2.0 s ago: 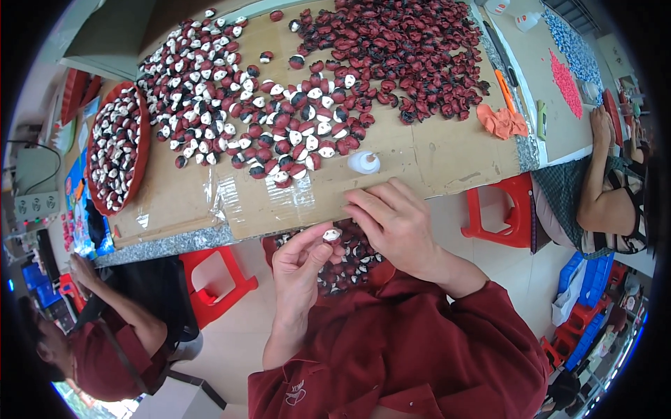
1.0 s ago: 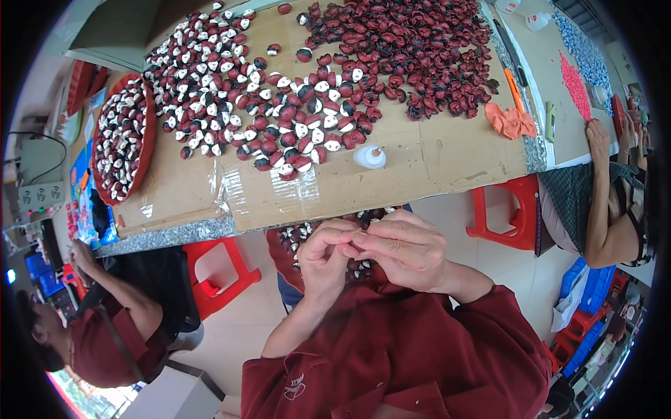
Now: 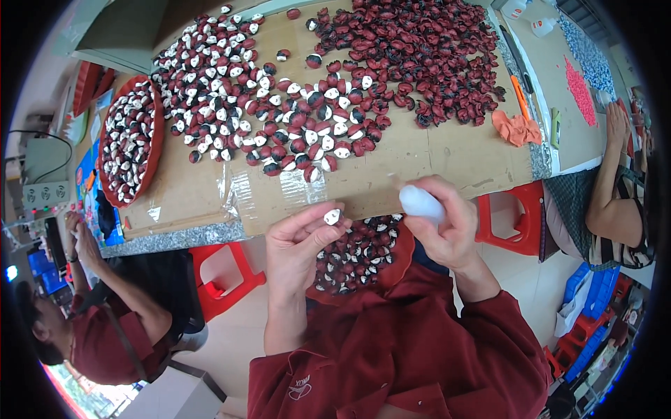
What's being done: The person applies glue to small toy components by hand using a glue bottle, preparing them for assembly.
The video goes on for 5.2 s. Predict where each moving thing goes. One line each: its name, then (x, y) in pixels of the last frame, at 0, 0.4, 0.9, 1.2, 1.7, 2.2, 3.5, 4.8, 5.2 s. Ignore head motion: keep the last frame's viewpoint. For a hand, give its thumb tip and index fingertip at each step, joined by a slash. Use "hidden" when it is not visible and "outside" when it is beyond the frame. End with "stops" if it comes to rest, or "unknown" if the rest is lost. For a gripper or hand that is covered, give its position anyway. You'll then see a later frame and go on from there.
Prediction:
white plastic glue bottle: (419, 203) (415, 235) (410, 234) (414, 228) (383, 192) (376, 179) (374, 173) (374, 173) (379, 184)
white and maroon toy head: (333, 217) (333, 211) (334, 211) (333, 210) (335, 216) (334, 223) (373, 228) (365, 230) hidden
maroon and black toy shell: hidden hidden hidden hidden hidden hidden (440, 158) (367, 228) hidden
left hand: (332, 229)/(328, 200) (318, 219)/(325, 198) (320, 218)/(327, 196) (319, 216)/(324, 194) (330, 230)/(330, 202) (328, 234)/(328, 209) (364, 237)/(367, 213) (358, 241)/(359, 221) (316, 191)/(307, 173)
right hand: (404, 216)/(414, 184) (397, 251)/(405, 220) (395, 246)/(401, 223) (401, 242)/(406, 217) (380, 200)/(380, 176) (365, 195)/(375, 167) (438, 166)/(440, 151) (384, 244)/(383, 228) (384, 192)/(393, 166)

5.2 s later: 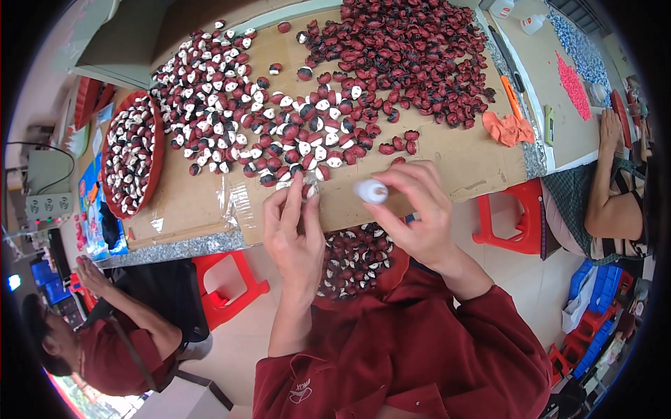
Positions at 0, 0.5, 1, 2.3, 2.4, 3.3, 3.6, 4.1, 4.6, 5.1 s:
white plastic glue bottle: (370, 191) (419, 240) (400, 236) (347, 188) (347, 188) (347, 188) (347, 188) (347, 188) (366, 194) (407, 237)
white and maroon toy head: (310, 190) (328, 215) hidden (324, 226) (333, 228) (364, 238) (368, 246) (352, 243) hidden hidden
white and maroon toy head: hidden hidden hidden hidden hidden hidden hidden hidden (281, 197) (326, 212)
maroon and black toy shell: (397, 162) (397, 162) (397, 162) (397, 163) (397, 160) (368, 236) (371, 245) (355, 242) hidden hidden
left hand: (311, 199)/(302, 182) (314, 223)/(322, 200) unknown
right hand: (377, 198)/(384, 172) (396, 255)/(404, 219) (381, 251)/(388, 218) (405, 171)/(405, 156) (407, 168)/(406, 153) (375, 248)/(371, 231) (379, 250)/(377, 233) (370, 256)/(368, 238) (371, 204)/(375, 178) (392, 250)/(400, 222)

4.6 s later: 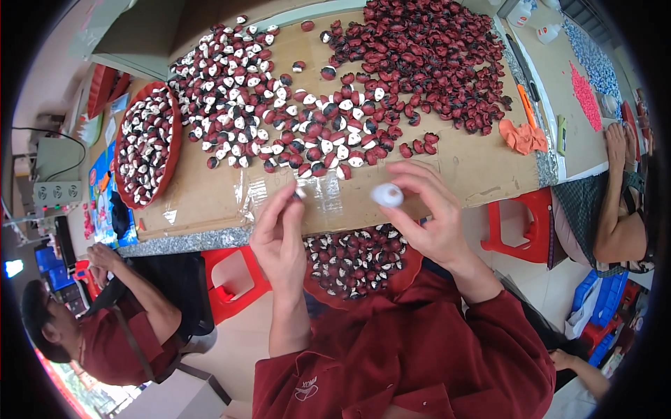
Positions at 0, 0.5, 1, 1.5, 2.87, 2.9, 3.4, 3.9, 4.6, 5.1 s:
white plastic glue bottle: (386, 195) (425, 239) (416, 239) (427, 226) (385, 181) (385, 181) (385, 181) (385, 181) (385, 181) (415, 197)
white and maroon toy head: (299, 194) (343, 211) (343, 213) (340, 212) (394, 229) (395, 229) (390, 232) (387, 235) hidden hidden
maroon and black toy shell: (431, 138) (431, 138) (431, 138) (431, 138) (418, 207) (417, 209) (393, 228) (390, 233) hidden hidden
left hand: (296, 202)/(289, 185) (332, 223)/(334, 197) (332, 223)/(336, 198) (330, 223)/(334, 198) (379, 239)/(386, 214) (381, 239)/(389, 214) (381, 237)/(384, 215) (379, 239)/(378, 226) (336, 234)/(329, 218) (311, 204)/(302, 187)
right hand: (389, 205)/(394, 179) (407, 251)/(417, 223) (404, 247)/(412, 226) (412, 239)/(420, 216) (427, 208)/(420, 193) (422, 215)/(413, 201) (397, 245)/(393, 226) (397, 241)/(394, 224) (396, 240)/(397, 225) (409, 202)/(417, 183)

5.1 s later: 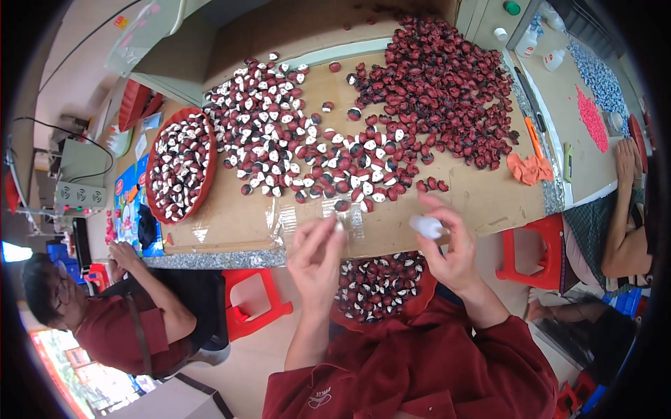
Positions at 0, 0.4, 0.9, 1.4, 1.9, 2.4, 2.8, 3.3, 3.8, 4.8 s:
white plastic glue bottle: (426, 226) (450, 258) (430, 267) (429, 266) (441, 242) (399, 213) (399, 213) (399, 213) (399, 213) (418, 226)
white and maroon toy head: (337, 225) (372, 242) (368, 241) (367, 239) (364, 239) (366, 254) (391, 254) (397, 263) (396, 270) hidden
maroon and black toy shell: (442, 186) (442, 186) (442, 186) (442, 186) (442, 186) (439, 184) (443, 234) (403, 261) (400, 269) hidden
left hand: (333, 231)/(325, 216) (360, 252)/(363, 227) (352, 248)/(360, 231) (354, 247)/(359, 229) (353, 249)/(355, 229) (357, 266)/(357, 241) (378, 261)/(383, 239) (390, 269)/(393, 249) (392, 271)/(390, 263) (340, 230)/(340, 213)
right hand: (421, 231)/(428, 214) (429, 271)/(441, 242) (414, 278)/(422, 249) (414, 276)/(423, 250) (427, 256)/(434, 229) (435, 207)/(441, 186) (426, 248)/(432, 230) (404, 273)/(404, 248) (409, 270)/(400, 258) (411, 236)/(417, 213)

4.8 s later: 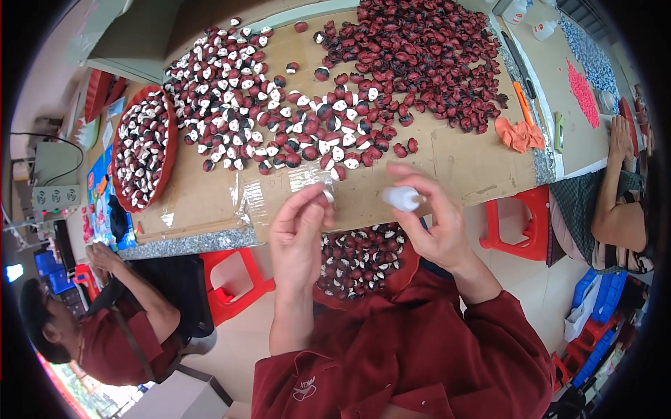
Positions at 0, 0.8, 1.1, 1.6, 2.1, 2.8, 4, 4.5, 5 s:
white plastic glue bottle: (402, 198) (414, 237) (413, 239) (422, 232) (412, 235) (381, 185) stops
white and maroon toy head: (326, 197) (344, 214) (343, 214) (340, 211) (340, 208) (344, 223) (378, 238) (374, 244) hidden
maroon and black toy shell: (412, 146) (412, 146) (412, 146) (412, 146) (412, 146) (412, 146) (383, 236) (379, 243) hidden
left hand: (314, 204)/(313, 185) (327, 223)/(331, 208) (326, 222)/(329, 209) (325, 221)/(327, 205) (325, 218)/(328, 198) (334, 234)/(334, 208) (376, 248)/(376, 223) (371, 252)/(372, 238) (321, 168)/(317, 153)
right hand: (393, 209)/(399, 183) (398, 250)/(407, 219) (399, 251)/(406, 221) (408, 243)/(417, 216) (398, 245)/(406, 219) (380, 196)/(384, 173) (392, 245)/(384, 233) (387, 252)/(383, 238) (385, 199)/(391, 172)

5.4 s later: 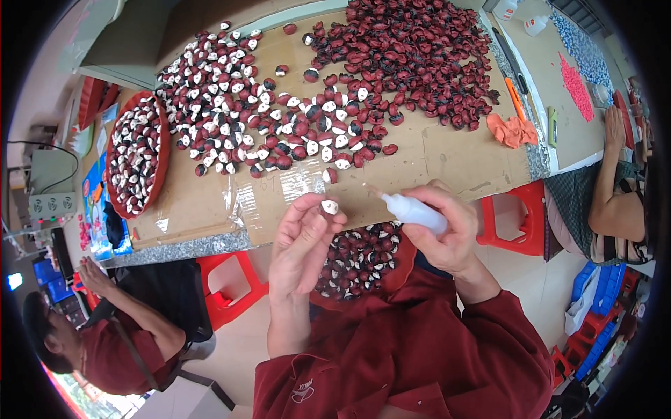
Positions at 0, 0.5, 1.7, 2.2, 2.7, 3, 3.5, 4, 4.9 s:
white plastic glue bottle: (416, 213) (409, 233) (401, 192) (365, 181) (365, 181) (365, 181) (365, 181) (368, 183) (409, 227)
white and maroon toy head: (329, 208) (331, 206) (329, 214) (340, 221) (372, 232) (374, 238) (366, 242) hidden hidden
white and maroon toy head: (330, 176) (330, 176) (330, 176) (330, 176) (330, 176) (330, 176) (330, 176) (330, 176) (340, 203)
maroon and black toy shell: (389, 150) (389, 150) (389, 150) (390, 151) (378, 224) (376, 235) (368, 241) hidden hidden
left hand: (315, 217)/(321, 189) (313, 217)/(321, 192) (322, 226)/(319, 198) (334, 235)/(332, 205) (362, 241)/(366, 218) (368, 242)/(367, 220) (358, 243)/(359, 232) (313, 170)/(305, 156) (345, 219)/(339, 192)
right hand: (402, 224)/(408, 194) (389, 248)/(395, 216) (391, 202)/(391, 174) (405, 148)/(405, 136) (382, 240)/(378, 222) (382, 247)/(379, 229) (378, 247)/(376, 230) (371, 199)/(376, 172) (393, 239)/(400, 213)

